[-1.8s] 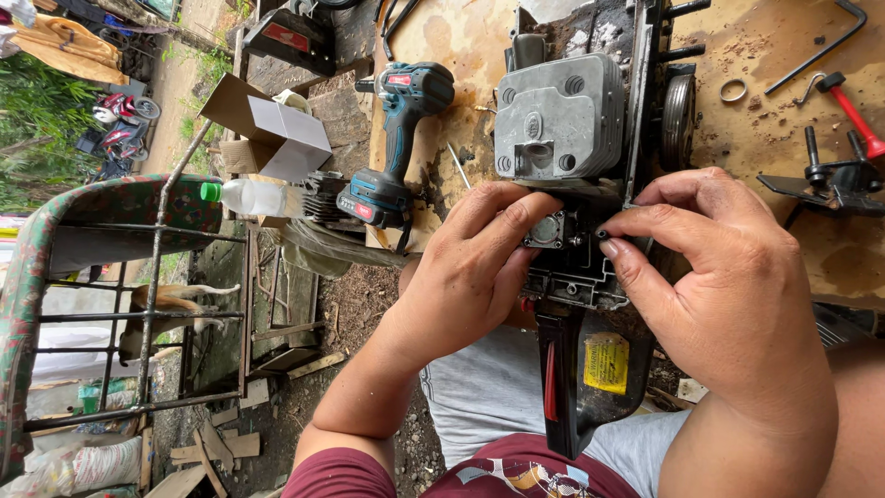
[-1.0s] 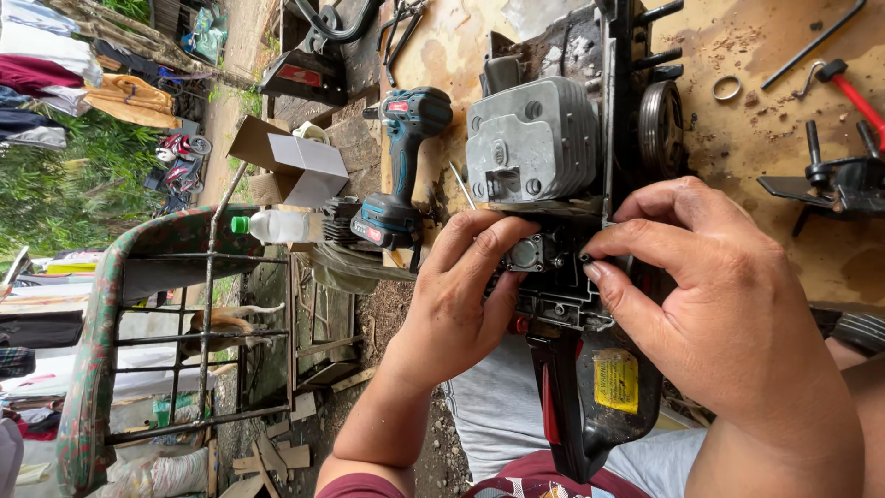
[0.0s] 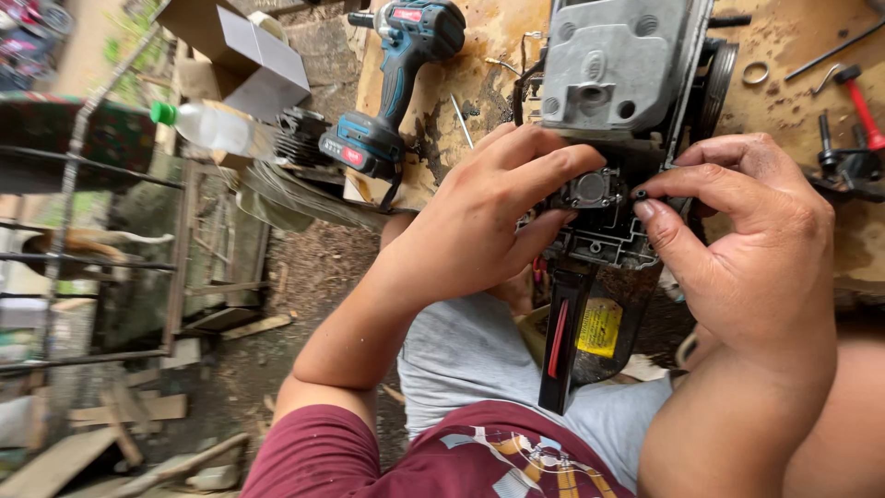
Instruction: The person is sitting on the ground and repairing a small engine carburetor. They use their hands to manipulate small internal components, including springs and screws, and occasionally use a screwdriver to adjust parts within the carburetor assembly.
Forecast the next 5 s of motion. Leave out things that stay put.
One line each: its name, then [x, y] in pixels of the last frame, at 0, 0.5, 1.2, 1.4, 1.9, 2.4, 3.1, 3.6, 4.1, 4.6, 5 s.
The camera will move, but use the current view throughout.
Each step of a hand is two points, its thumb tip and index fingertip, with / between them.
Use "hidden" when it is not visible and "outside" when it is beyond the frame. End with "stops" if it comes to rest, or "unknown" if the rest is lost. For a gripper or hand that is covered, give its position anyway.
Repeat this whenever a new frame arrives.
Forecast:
small metal carburetor: [590, 188] [598, 197] [575, 218] [578, 217] [578, 213] [589, 213] [581, 210] [562, 200] [564, 212] [562, 220] [582, 221]
left hand: [558, 219]/[596, 155] [580, 204]/[589, 173] [555, 229]/[571, 189] [556, 230]/[569, 192] [556, 225]/[577, 183] [565, 234]/[591, 186] [550, 240]/[571, 180] [538, 221]/[545, 171] [546, 218]/[563, 171] [538, 222]/[558, 187] [539, 242]/[556, 206]
right hand: [644, 211]/[656, 181] [650, 214]/[658, 197] [643, 227]/[654, 207] [648, 232]/[661, 205] [653, 223]/[668, 204] [658, 220]/[664, 192] [651, 215]/[663, 192] [651, 216]/[660, 195] [639, 220]/[644, 197] [638, 217]/[644, 193] [647, 222]/[652, 196]

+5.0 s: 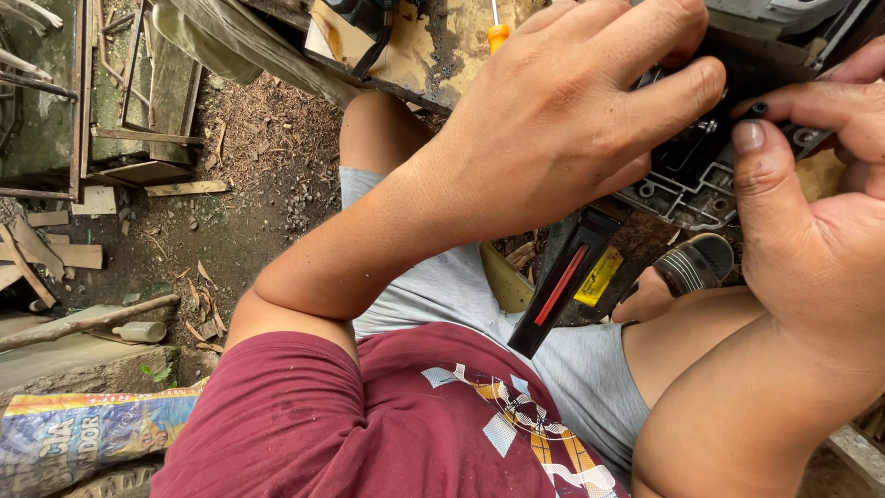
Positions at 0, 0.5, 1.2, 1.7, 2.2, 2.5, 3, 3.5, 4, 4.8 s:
small metal carburetor: [702, 119] [689, 120] [706, 121] [710, 113] [735, 121] [731, 125] [726, 130] [720, 136] [685, 122] [689, 110]
black rubber fuel hose: [758, 109] [776, 113] [776, 129] [771, 107] [784, 120] [784, 122] [786, 123] [787, 125] [766, 136] [760, 124]
left hand: [617, 140]/[685, 88] [637, 130]/[685, 87] [636, 102]/[732, 72] [666, 113]/[723, 60] [657, 129]/[714, 94] [668, 131]/[731, 95] [706, 145]/[722, 123] [684, 177]/[721, 82] [661, 196]/[676, 85] [613, 183]/[707, 62]
right hand: [752, 141]/[766, 109] [763, 159]/[765, 133] [767, 148]/[771, 126] [758, 136]/[772, 116] [763, 140]/[780, 110] [776, 143]/[793, 100] [762, 158]/[762, 126] [761, 142]/[778, 135] [737, 169]/[767, 152] [730, 161]/[764, 126]

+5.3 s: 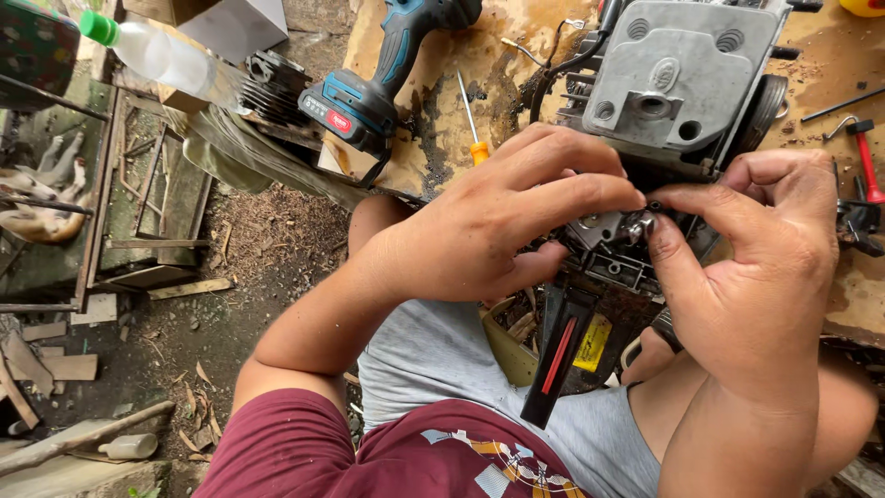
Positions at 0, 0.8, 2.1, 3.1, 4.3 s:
black rubber fuel hose: [654, 206] [647, 211] hidden [667, 223] hidden
left hand: [542, 245]/[624, 203] [552, 248]/[609, 190] [546, 230]/[614, 200] [561, 243]/[602, 188] [556, 236]/[595, 197]
right hand: [654, 228]/[669, 201] [655, 230]/[664, 205] [656, 254]/[668, 222] [647, 256]/[665, 226] [637, 257]/[664, 234]

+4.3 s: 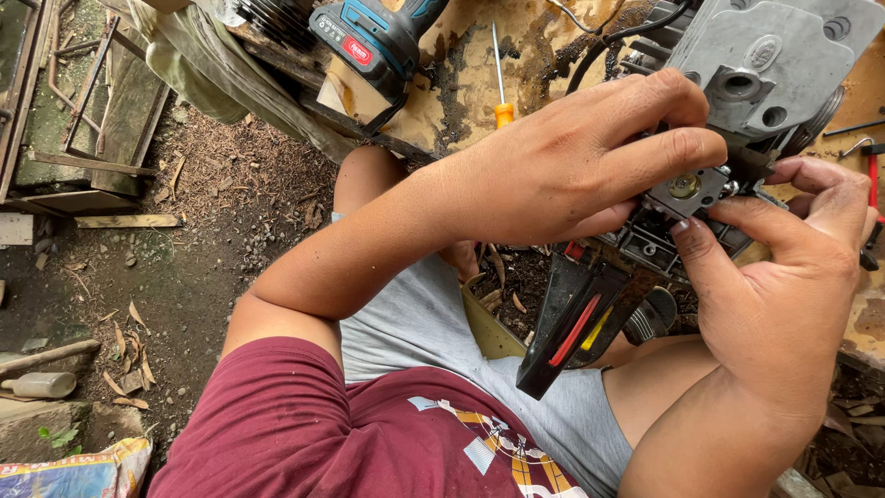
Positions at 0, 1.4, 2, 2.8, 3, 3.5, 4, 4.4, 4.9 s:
small metal carburetor: [687, 188] hidden [707, 176] [744, 189] [738, 196] [714, 161] [723, 165] [729, 173] [686, 165]
left hand: [617, 200]/[699, 155] [685, 170]/[672, 151] [667, 179]/[702, 141] [731, 216]/[765, 134] [713, 230]/[746, 160] [695, 189]/[691, 134] [703, 176]/[741, 126] [703, 179]/[727, 147] [644, 158]/[700, 137]
right hand: [676, 236]/[709, 217] [682, 228]/[716, 196] [689, 233]/[715, 206] [690, 227]/[712, 201] [688, 226]/[719, 204] [694, 225]/[712, 207] [697, 236]/[712, 213] [700, 231]/[715, 220] [690, 246]/[701, 219]

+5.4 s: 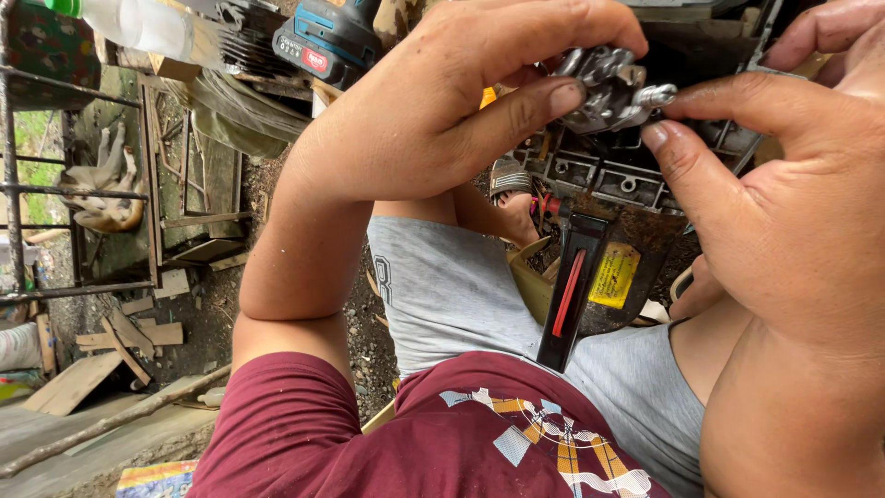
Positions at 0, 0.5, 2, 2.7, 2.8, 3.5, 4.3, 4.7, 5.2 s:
small metal carburetor: [603, 89] [600, 82] [610, 92] [616, 101] [620, 100] [606, 97] [621, 99] [613, 104] [611, 96]
black rubber fuel hose: [655, 116] [640, 105] [687, 96] [696, 100] [698, 101] [696, 96] [703, 103] [694, 101] [679, 94]
left hand: [542, 93]/[612, 49] [549, 89]/[592, 44] [561, 102]/[606, 43] [545, 123]/[618, 45] [553, 120]/[620, 50] [551, 120]/[599, 50] [551, 135]/[606, 54] [559, 139]/[600, 55] [571, 117]/[602, 42]
right hand: [667, 161]/[689, 127] [674, 168]/[684, 122] [681, 151]/[704, 126] [677, 152]/[701, 129] [676, 153]/[702, 130] [693, 151]/[700, 128] [699, 161]/[708, 130] [693, 150]/[706, 125] [689, 154]/[694, 121]

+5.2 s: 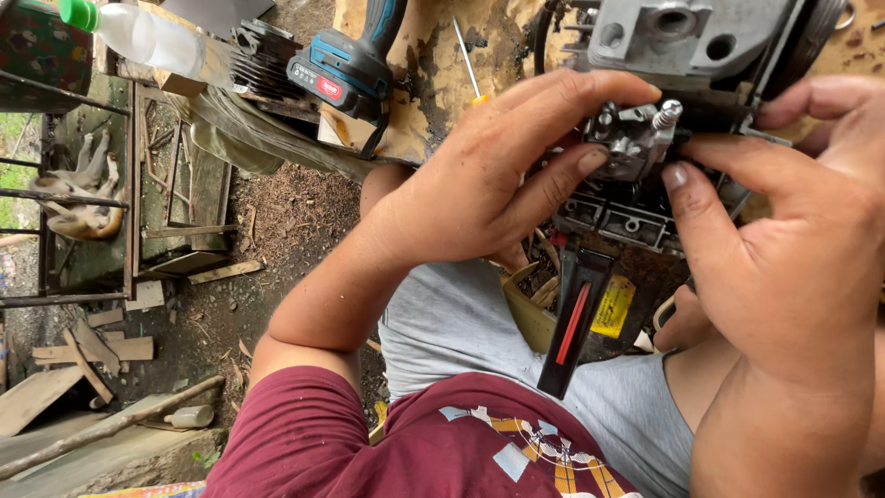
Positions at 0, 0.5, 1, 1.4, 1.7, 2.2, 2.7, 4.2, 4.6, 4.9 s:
small metal carburetor: [629, 141] [622, 136] [619, 145] [625, 162] [636, 166] [636, 156] [669, 133] [666, 169] [660, 168] [729, 152]
left hand: [590, 156]/[625, 94] [635, 173]/[650, 96] [637, 175]/[641, 111] [626, 196]/[663, 135] [625, 194]/[662, 128] [605, 193]/[651, 123] [594, 144]/[670, 81] [582, 194]/[565, 122] [660, 205]/[613, 96] [691, 164]/[645, 41]
right hand: [688, 191]/[694, 162] [678, 176]/[687, 154] [669, 176]/[681, 158] [681, 186]/[690, 162] [680, 183]/[689, 160] [683, 178]/[697, 158] [705, 167]/[731, 123] [723, 210]/[794, 179] [824, 216]/[821, 189] [779, 173]/[844, 108]

